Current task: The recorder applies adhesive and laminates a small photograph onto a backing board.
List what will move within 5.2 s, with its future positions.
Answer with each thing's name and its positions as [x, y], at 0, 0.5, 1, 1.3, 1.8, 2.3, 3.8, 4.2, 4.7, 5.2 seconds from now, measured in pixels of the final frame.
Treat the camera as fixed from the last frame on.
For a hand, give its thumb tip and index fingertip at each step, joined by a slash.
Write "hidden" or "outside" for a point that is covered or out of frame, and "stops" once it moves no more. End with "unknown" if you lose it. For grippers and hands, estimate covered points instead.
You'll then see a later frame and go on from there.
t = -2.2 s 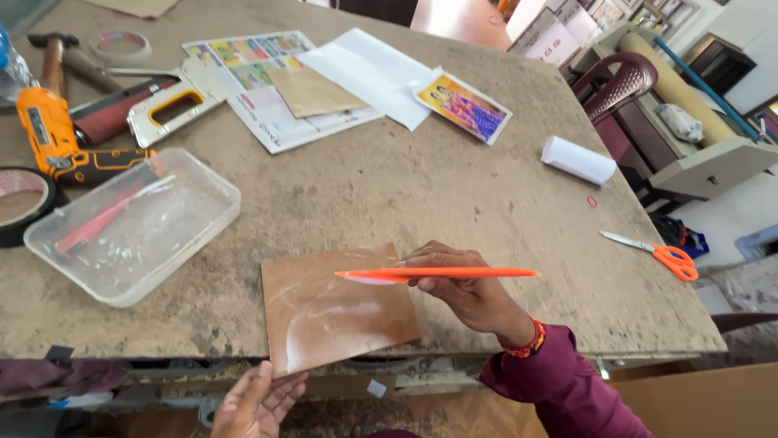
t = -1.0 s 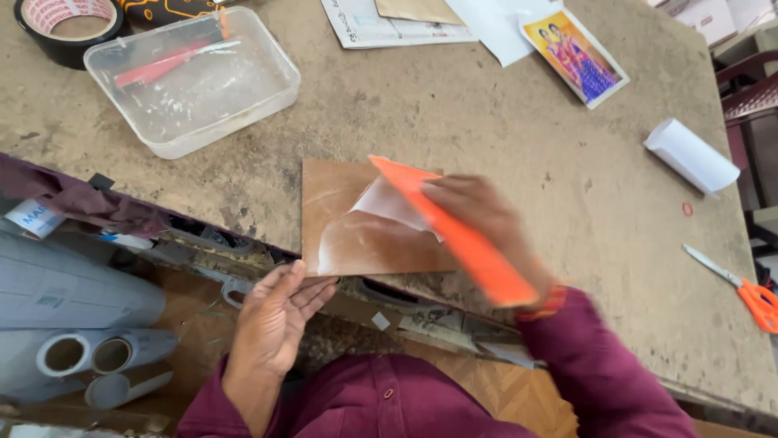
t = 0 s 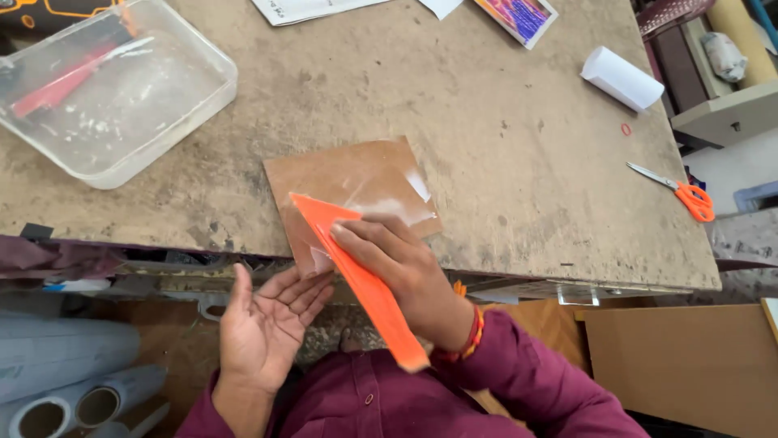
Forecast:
orange plastic squeegee: [353, 270] [442, 184] [420, 251] [338, 324] [302, 235] [356, 86] hidden hidden hidden hidden
photograph with laminating film: [518, 16] [518, 16] [518, 16] [518, 16] [518, 16] [518, 16] outside [628, 42] [734, 37] outside
glossy white release liner: hidden hidden hidden hidden hidden hidden outside [573, 56] [695, 53] [571, 101]
left hand: [242, 268]/[313, 269] [288, 277]/[299, 271] [276, 264]/[306, 261] [215, 268]/[303, 269] [245, 275]/[310, 275] [259, 214]/[252, 206] unknown
right hand: [363, 285]/[346, 246] [446, 193]/[429, 181] [400, 236]/[392, 210] [331, 281]/[322, 259] [310, 226]/[296, 232] [408, 86]/[378, 87] outside/[636, 12] [669, 111]/[649, 115] outside [648, 119]/[676, 102]

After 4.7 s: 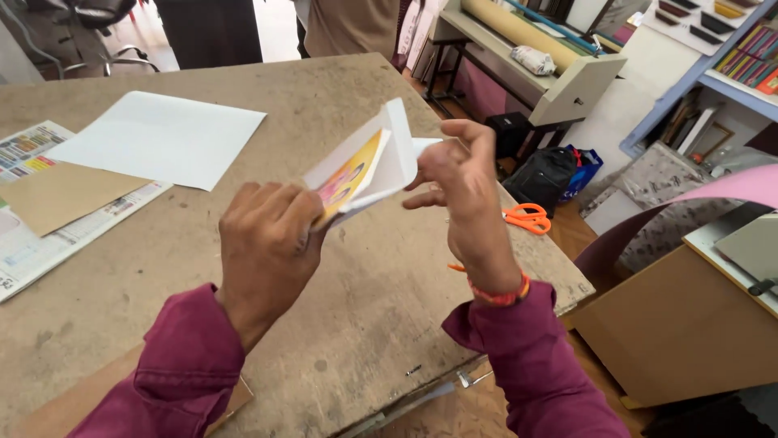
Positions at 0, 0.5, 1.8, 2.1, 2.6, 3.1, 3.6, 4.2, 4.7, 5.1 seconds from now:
photograph with laminating film: [349, 176] [164, 139] hidden outside outside outside [122, 437] outside outside outside
glossy white release liner: [391, 158] [371, 204] stops
left hand: [335, 213]/[316, 219] [113, 99]/[127, 112] unknown
right hand: [438, 160]/[445, 130] [428, 197]/[441, 174] unknown

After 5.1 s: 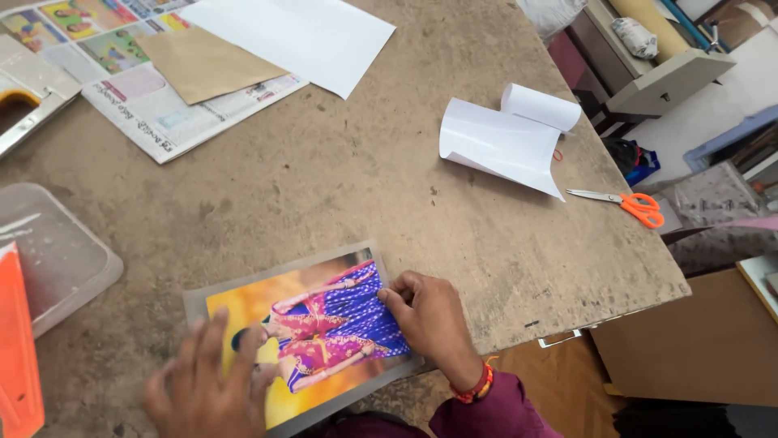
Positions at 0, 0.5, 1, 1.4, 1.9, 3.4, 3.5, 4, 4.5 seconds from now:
orange plastic squeegee: [12, 347] [12, 347] [12, 347] [12, 347] [12, 347] [12, 347] [12, 347] [12, 347] outside
small curled white paper roll: [541, 107] [541, 107] [541, 107] [541, 107] [541, 107] [530, 104] [530, 106] [293, 74] [310, 68]
clear plastic container: [49, 258] [49, 258] [49, 258] [49, 258] [49, 258] [49, 258] [49, 258] [49, 258] outside
left hand: [263, 359]/[243, 323] [280, 421]/[246, 368] [253, 436]/[238, 387] [242, 317]/[231, 273] [241, 293]/[233, 294] [230, 360]/[228, 341] [253, 358]/[244, 338] [204, 434]/[175, 424] outside
right hand: [381, 291]/[389, 295] [397, 347]/[395, 292] [393, 365]/[391, 330] [383, 298]/[382, 265] [355, 262]/[357, 252] [513, 128]/[524, 76] [524, 127]/[529, 83] [270, 93]/[264, 57] [19, 329]/[23, 321]

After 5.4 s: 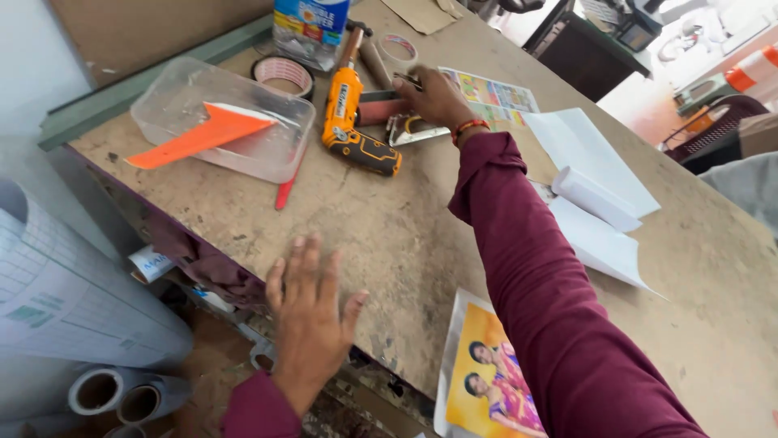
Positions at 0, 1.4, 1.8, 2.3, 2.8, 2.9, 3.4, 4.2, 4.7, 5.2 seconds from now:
glossy white release liner: [596, 243] [596, 243] [596, 243] [596, 243] [596, 243] [596, 243] [596, 243] [596, 243] [582, 248] [519, 200]
red hand roller with wooden handle: [379, 109] [767, 383] outside outside outside [659, 433] outside outside outside outside
red utility knife: [288, 183] [288, 183] [288, 183] [288, 183] [288, 183] [288, 183] [343, 179] outside outside hidden
left hand: [353, 288]/[329, 250] outside/[377, 421] outside outside [635, 435]/[597, 413] [486, 301]/[467, 291] [300, 204]/[289, 207] [693, 279]/[677, 267] [575, 245]/[571, 218] [496, 170]/[494, 154]
right hand: [399, 79]/[414, 61] outside outside outside outside/[701, 430] outside/[685, 424] outside/[693, 436] outside outside outside

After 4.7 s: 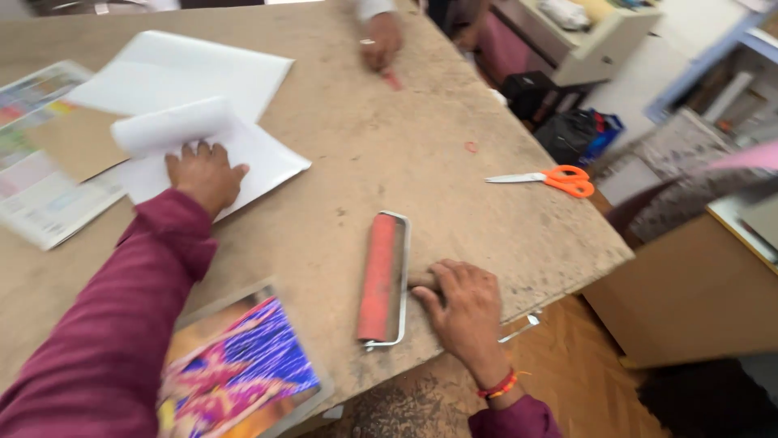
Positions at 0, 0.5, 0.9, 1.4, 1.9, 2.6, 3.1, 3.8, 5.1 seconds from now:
glossy white release liner: [237, 168] [138, 185] outside outside stops
small curled white paper roll: [173, 125] [173, 125] [173, 125] [173, 125] [50, 132] [47, 114] [55, 154] [25, 117] [159, 190]
large white paper sheet: [188, 75] [188, 75] [188, 75] [188, 75] [181, 83] [167, 126] [173, 133] [164, 97] [83, 191]
red hand roller with wooden handle: [381, 277] [372, 283] [315, 302] stops
folded newspaper: [49, 158] [49, 158] [49, 158] [49, 158] [49, 158] [25, 167] outside stops
brown paper envelope: [75, 142] [75, 142] [75, 142] [75, 142] [75, 142] [61, 183] outside outside outside
left hand: [238, 168]/[215, 148] [72, 185]/[52, 172] outside outside [36, 173]/outside [66, 161]/[15, 145] [48, 148]/[68, 159] [5, 120]/[43, 125] [132, 182]/[113, 195]
right hand: [415, 292]/[432, 268] [411, 295]/[427, 271] [308, 225]/[310, 201] [223, 132]/[232, 80] [222, 133]/[233, 89] [217, 203]/[222, 154] [216, 145]/[236, 99] [220, 88]/[222, 91] [183, 177]/[158, 166]

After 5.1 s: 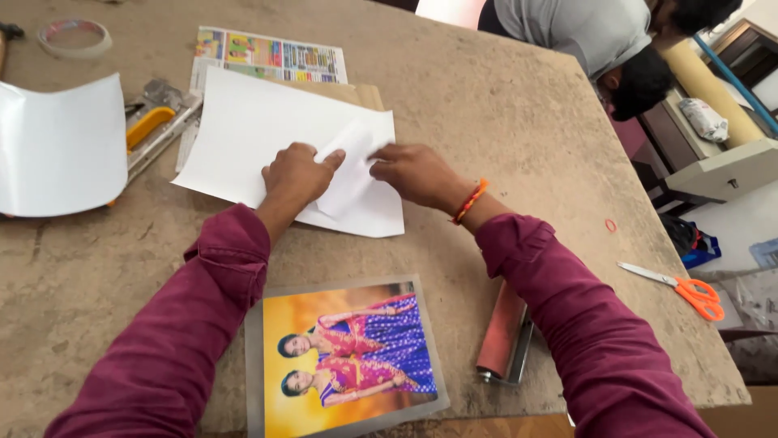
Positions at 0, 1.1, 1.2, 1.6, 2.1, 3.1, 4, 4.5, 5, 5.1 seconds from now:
small curled white paper roll: [348, 168] [355, 185] [362, 186] hidden hidden hidden hidden hidden hidden hidden
large white paper sheet: [292, 146] [340, 149] [346, 149] [338, 142] [331, 143] [329, 175] [472, 197] [485, 183] [504, 177] [501, 184]
small red rubber band: [610, 225] [610, 225] [610, 225] [610, 225] [610, 225] [610, 225] [610, 225] [621, 215] [530, 230] [522, 234]
left hand: [342, 157]/[314, 159] [340, 180]/[333, 183] [344, 187]/[338, 187] [356, 197]/[344, 162] [354, 193]/[346, 166] [357, 194]/[358, 176] [470, 190]/[483, 182] [465, 207]/[471, 186] [502, 230]/[496, 211] [492, 239]/[482, 222]
right hand: [392, 172]/[380, 156] [378, 206]/[371, 174] [386, 215]/[373, 181] [380, 208]/[360, 172] [373, 183]/[362, 167] [387, 206]/[389, 174] [554, 214]/[550, 210] [605, 216]/[608, 219] [550, 229]/[535, 229] [542, 236]/[530, 234]

